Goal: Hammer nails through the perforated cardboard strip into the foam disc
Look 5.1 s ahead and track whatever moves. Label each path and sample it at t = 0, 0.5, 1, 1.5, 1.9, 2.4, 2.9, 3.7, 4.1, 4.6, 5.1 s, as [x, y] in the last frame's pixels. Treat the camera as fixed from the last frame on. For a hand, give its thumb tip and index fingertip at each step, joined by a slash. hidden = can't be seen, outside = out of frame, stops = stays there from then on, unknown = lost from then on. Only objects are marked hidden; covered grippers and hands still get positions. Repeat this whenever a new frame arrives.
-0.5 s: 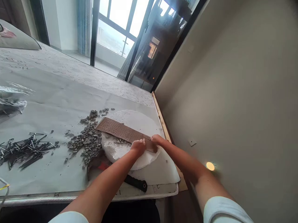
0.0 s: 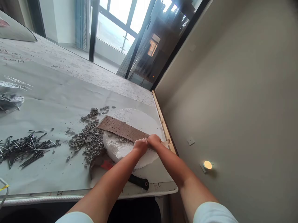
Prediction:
red and black claw hammer: [117, 172] [117, 172] [117, 172] [117, 172] [117, 172] [125, 177] [117, 175] [172, 157] [166, 152] [165, 151] [167, 148]
perforated cardboard strip: [127, 131] [128, 131] [128, 133] [128, 132] [129, 133] [131, 135] [137, 137] [130, 132] stops
left hand: [145, 145]/[146, 140] [145, 145]/[147, 140] [145, 145]/[146, 139] [146, 144]/[146, 138] [148, 145]/[147, 141] [147, 147]/[148, 142] [135, 136]/[136, 133] [149, 144]/[147, 144] [153, 142]/[148, 138] stops
right hand: [148, 142]/[150, 142] [151, 142]/[152, 141] [152, 139]/[152, 139] [154, 142]/[153, 142] [156, 147]/[152, 143] [143, 176]/[142, 176] [127, 190]/[126, 187] [171, 167]/[172, 165] [167, 159]/[167, 160] [167, 159]/[166, 158] unknown

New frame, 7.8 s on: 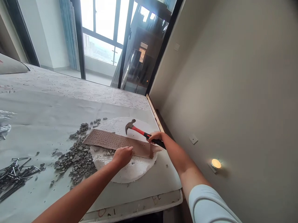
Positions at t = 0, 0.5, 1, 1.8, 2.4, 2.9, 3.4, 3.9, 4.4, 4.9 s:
left hand: [132, 151]/[132, 151] [140, 146]/[139, 146] [144, 148]/[139, 143] [145, 149]/[140, 143] [141, 149]/[142, 155] [139, 152]/[139, 151] [140, 150]/[139, 149] [140, 152]/[139, 147] [135, 160]/[135, 156] [132, 164]/[132, 167]
right hand: [150, 142]/[150, 142] [148, 138]/[146, 135] [147, 147]/[147, 148] [147, 144]/[147, 144] [139, 154]/[138, 154] unknown

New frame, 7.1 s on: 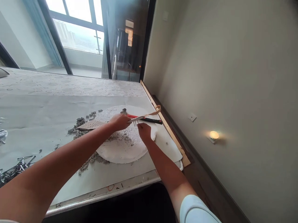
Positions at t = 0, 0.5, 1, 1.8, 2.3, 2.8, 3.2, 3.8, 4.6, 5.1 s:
perforated cardboard strip: [116, 124] [116, 125] [114, 127] [113, 136] stops
handful of nails: hidden hidden hidden [119, 132] [111, 148] [113, 152] [112, 153] [113, 151] [117, 150] [115, 166]
left hand: [130, 123]/[127, 126] [130, 126]/[128, 127] [129, 130]/[129, 131] [126, 121]/[126, 130] [121, 134]/[118, 141] [126, 139]/[127, 140] [127, 140]/[126, 141] [126, 139]/[131, 142] [130, 140]/[131, 143] [127, 149]/[128, 153]
right hand: [138, 126]/[136, 128] [137, 132]/[135, 133] [137, 122]/[138, 123] [126, 129]/[125, 131] [134, 131]/[134, 131] [135, 129]/[135, 129] [123, 141]/[124, 142] [135, 136]/[136, 136] [134, 120]/[134, 122] [133, 151]/[131, 153]

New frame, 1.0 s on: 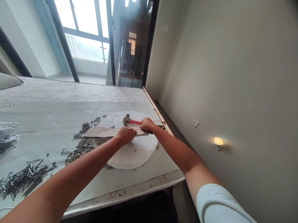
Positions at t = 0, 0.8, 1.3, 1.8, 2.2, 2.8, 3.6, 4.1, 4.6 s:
perforated cardboard strip: [119, 132] [117, 141] stops
handful of nails: hidden [126, 137] [118, 152] [120, 156] [119, 156] [119, 155] [123, 154] [122, 169] [103, 208]
left hand: [133, 135]/[133, 136] [131, 126]/[131, 135] [125, 139]/[123, 146] [130, 144]/[131, 145] [131, 144]/[130, 146] [130, 144]/[134, 146] [134, 145]/[135, 148] [131, 154]/[132, 158] [119, 181]/[118, 183]
right hand: [141, 127]/[142, 128] [131, 133]/[129, 136] [138, 136]/[138, 136] [139, 134]/[138, 134] [127, 145]/[128, 146] [139, 141]/[139, 141] [138, 125]/[138, 127] [137, 156]/[135, 158] [123, 184]/[123, 182]

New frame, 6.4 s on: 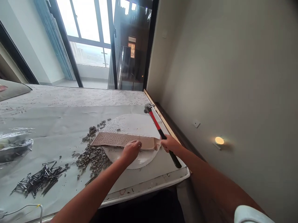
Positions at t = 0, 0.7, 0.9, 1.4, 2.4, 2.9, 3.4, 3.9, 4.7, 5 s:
red and black claw hammer: [161, 132] [169, 158] [169, 157] [166, 155] [158, 145] [157, 147] [156, 146] [156, 151] [160, 173] [160, 187]
left hand: [141, 148]/[140, 149] [140, 134]/[140, 136] [140, 136]/[140, 137] [140, 137]/[140, 139] [140, 139]/[140, 141] [139, 140]/[140, 141] [139, 140]/[139, 142] [139, 141]/[140, 143] [101, 153]/[104, 152] [94, 182]/[96, 184]
right hand: [161, 144]/[161, 142] [176, 175]/[173, 170] [175, 175]/[173, 171] [172, 171]/[171, 168] [162, 164]/[160, 159] [162, 164]/[161, 159] [163, 164]/[161, 159] [161, 165]/[160, 160] [163, 197]/[162, 192] [163, 217]/[162, 211]

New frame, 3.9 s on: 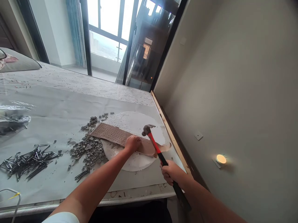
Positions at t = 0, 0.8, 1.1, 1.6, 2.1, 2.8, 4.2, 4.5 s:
red and black claw hammer: [160, 155] [160, 181] [159, 197] [170, 207] [179, 203] [169, 176] [167, 173] [169, 170]
single steel nail: hidden hidden hidden hidden hidden [130, 141] [142, 137] [141, 138]
left hand: [140, 141]/[141, 142] [100, 145]/[103, 144] [86, 175]/[87, 177] [83, 174]/[85, 177] [96, 162]/[97, 159] [131, 145]/[134, 141] [145, 136]/[144, 138] [144, 137]/[143, 139]
right hand: [164, 172]/[163, 166] [162, 209]/[160, 203] outside outside outside [170, 194]/[166, 187] [168, 180]/[164, 183] [168, 175]/[165, 180]

